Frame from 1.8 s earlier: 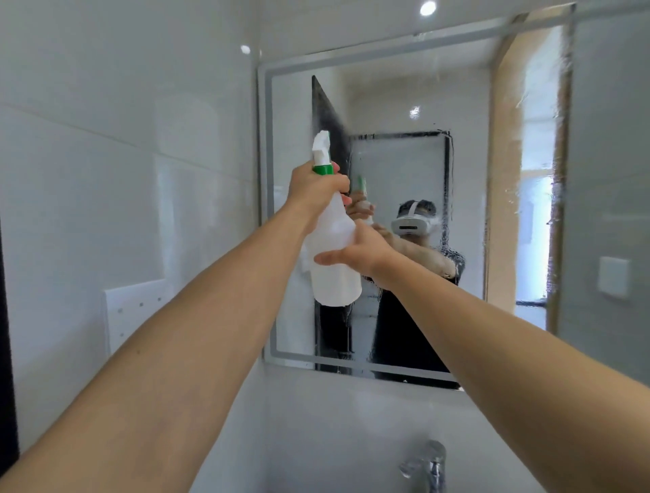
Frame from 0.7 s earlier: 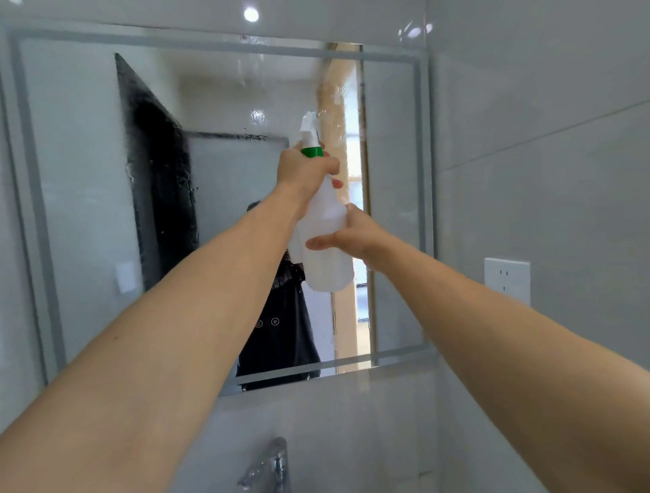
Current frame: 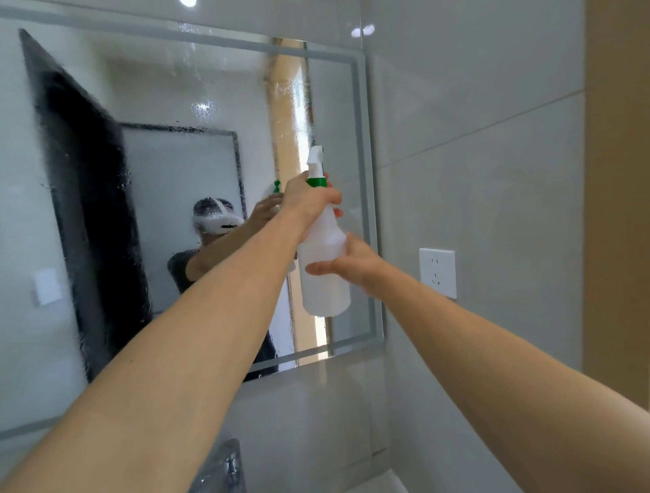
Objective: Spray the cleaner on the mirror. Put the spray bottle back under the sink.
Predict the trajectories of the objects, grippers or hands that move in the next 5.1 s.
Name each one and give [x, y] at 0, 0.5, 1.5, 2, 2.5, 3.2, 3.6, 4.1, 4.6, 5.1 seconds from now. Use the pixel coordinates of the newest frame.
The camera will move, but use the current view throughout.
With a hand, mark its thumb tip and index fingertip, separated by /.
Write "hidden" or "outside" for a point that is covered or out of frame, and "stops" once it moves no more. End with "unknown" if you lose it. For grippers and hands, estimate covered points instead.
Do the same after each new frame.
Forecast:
white spray bottle with green collar: [323, 245] [342, 310] [235, 432] [130, 473] outside [331, 415] [427, 480] outside outside outside
left hand: [338, 203]/[331, 185] [352, 269]/[347, 255] [246, 378]/[234, 356] [138, 416]/[127, 389] [119, 431]/[105, 401] [327, 388]/[321, 353] [392, 442]/[418, 454] outside outside outside
right hand: [304, 269]/[325, 245] [324, 334]/[345, 304] [226, 468]/[245, 411] outside/[148, 447] outside/[128, 476] [319, 444]/[337, 398] outside/[430, 466] outside outside outside

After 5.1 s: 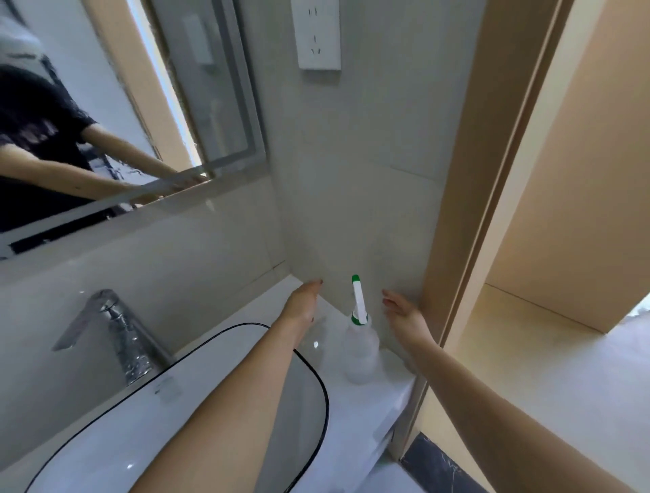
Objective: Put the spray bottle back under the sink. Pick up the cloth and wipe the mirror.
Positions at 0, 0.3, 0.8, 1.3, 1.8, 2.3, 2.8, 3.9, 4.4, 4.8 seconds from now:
left hand: [318, 282]/[322, 282] [258, 217]/[262, 207] outside outside unknown
right hand: [385, 308]/[381, 293] [339, 233]/[333, 218] [29, 256]/[26, 243] outside outside outside outside outside outside outside

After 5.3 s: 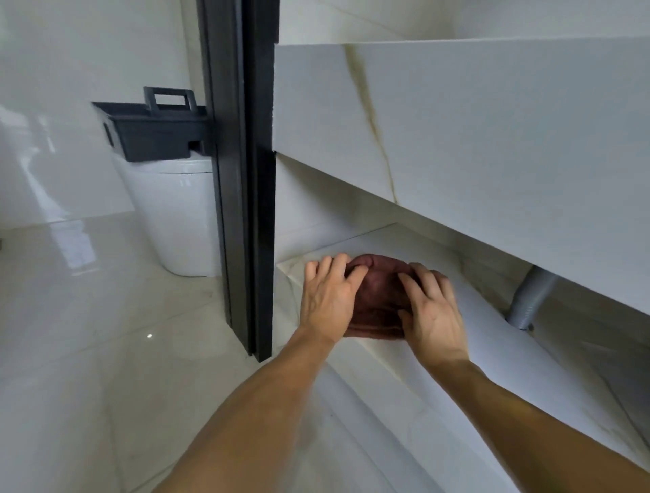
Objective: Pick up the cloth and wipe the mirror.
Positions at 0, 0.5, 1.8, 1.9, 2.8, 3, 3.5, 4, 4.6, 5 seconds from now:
folded brown cloth: [374, 297] [103, 142] hidden hidden hidden hidden hidden hidden hidden hidden
left hand: [343, 283]/[359, 272] [92, 191]/[104, 156] unknown
right hand: [412, 318]/[404, 281] [167, 169]/[193, 169] unknown

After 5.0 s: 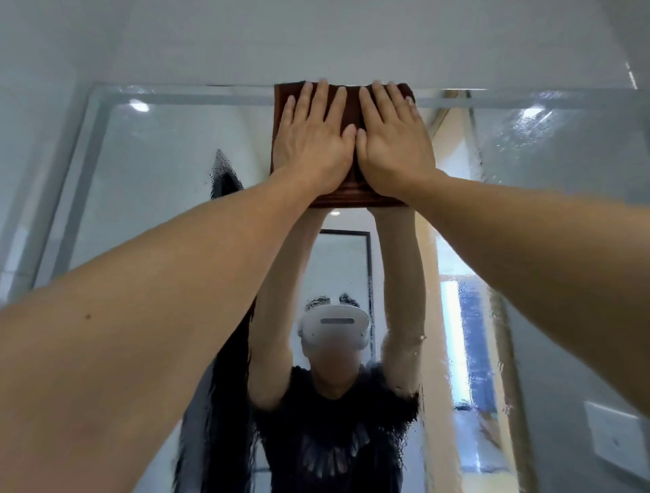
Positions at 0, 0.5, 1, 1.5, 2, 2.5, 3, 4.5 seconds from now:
folded brown cloth: [347, 145] [344, 131] [347, 178] [352, 262] [350, 396] outside outside [243, 166]
left hand: [348, 123]/[336, 86] [345, 112]/[338, 75] [347, 162]/[341, 121] [354, 252]/[346, 204] [353, 387]/[340, 327] outside outside [237, 148]/[232, 109]
right hand: [361, 127]/[370, 86] [360, 114]/[365, 75] [362, 165]/[371, 121] [371, 254]/[381, 203] [371, 385]/[382, 329] outside outside [250, 146]/[261, 108]

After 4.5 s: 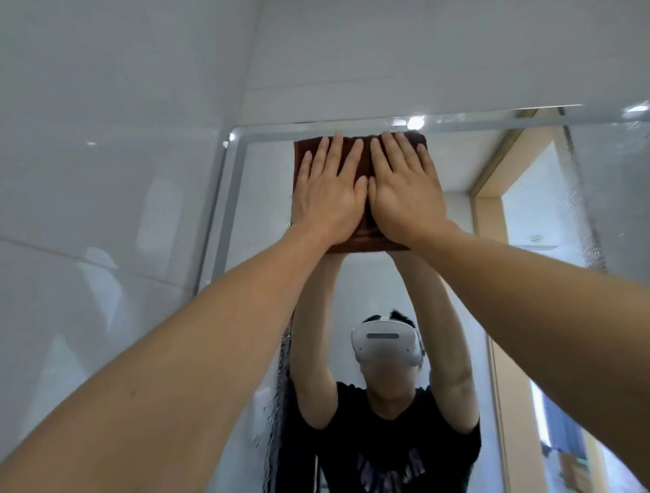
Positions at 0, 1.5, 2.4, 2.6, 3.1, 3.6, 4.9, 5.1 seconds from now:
folded brown cloth: [362, 192] [293, 379] outside outside outside outside [271, 193] [274, 175]
left hand: [359, 176]/[353, 141] [287, 373]/[284, 322] outside outside outside outside/[204, 459] [265, 173]/[258, 141] [268, 155]/[259, 125]
right hand: [372, 175]/[381, 138] [305, 373]/[317, 322] outside outside outside outside/[245, 466] [277, 175]/[283, 141] [279, 156]/[283, 125]

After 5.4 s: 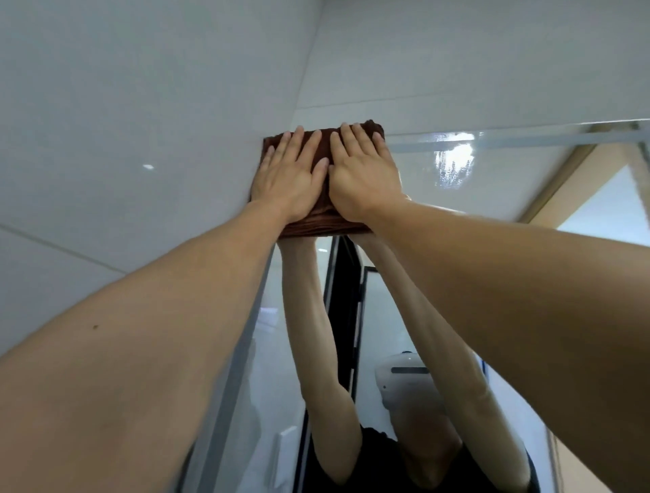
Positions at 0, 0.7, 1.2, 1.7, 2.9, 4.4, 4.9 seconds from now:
folded brown cloth: [324, 182] [491, 184] [632, 185] outside outside outside hidden
left hand: [321, 158]/[314, 129] [499, 158]/[475, 121] outside/[616, 114] outside outside outside unknown
right hand: [333, 161]/[340, 129] [516, 162]/[520, 122] outside outside outside outside unknown

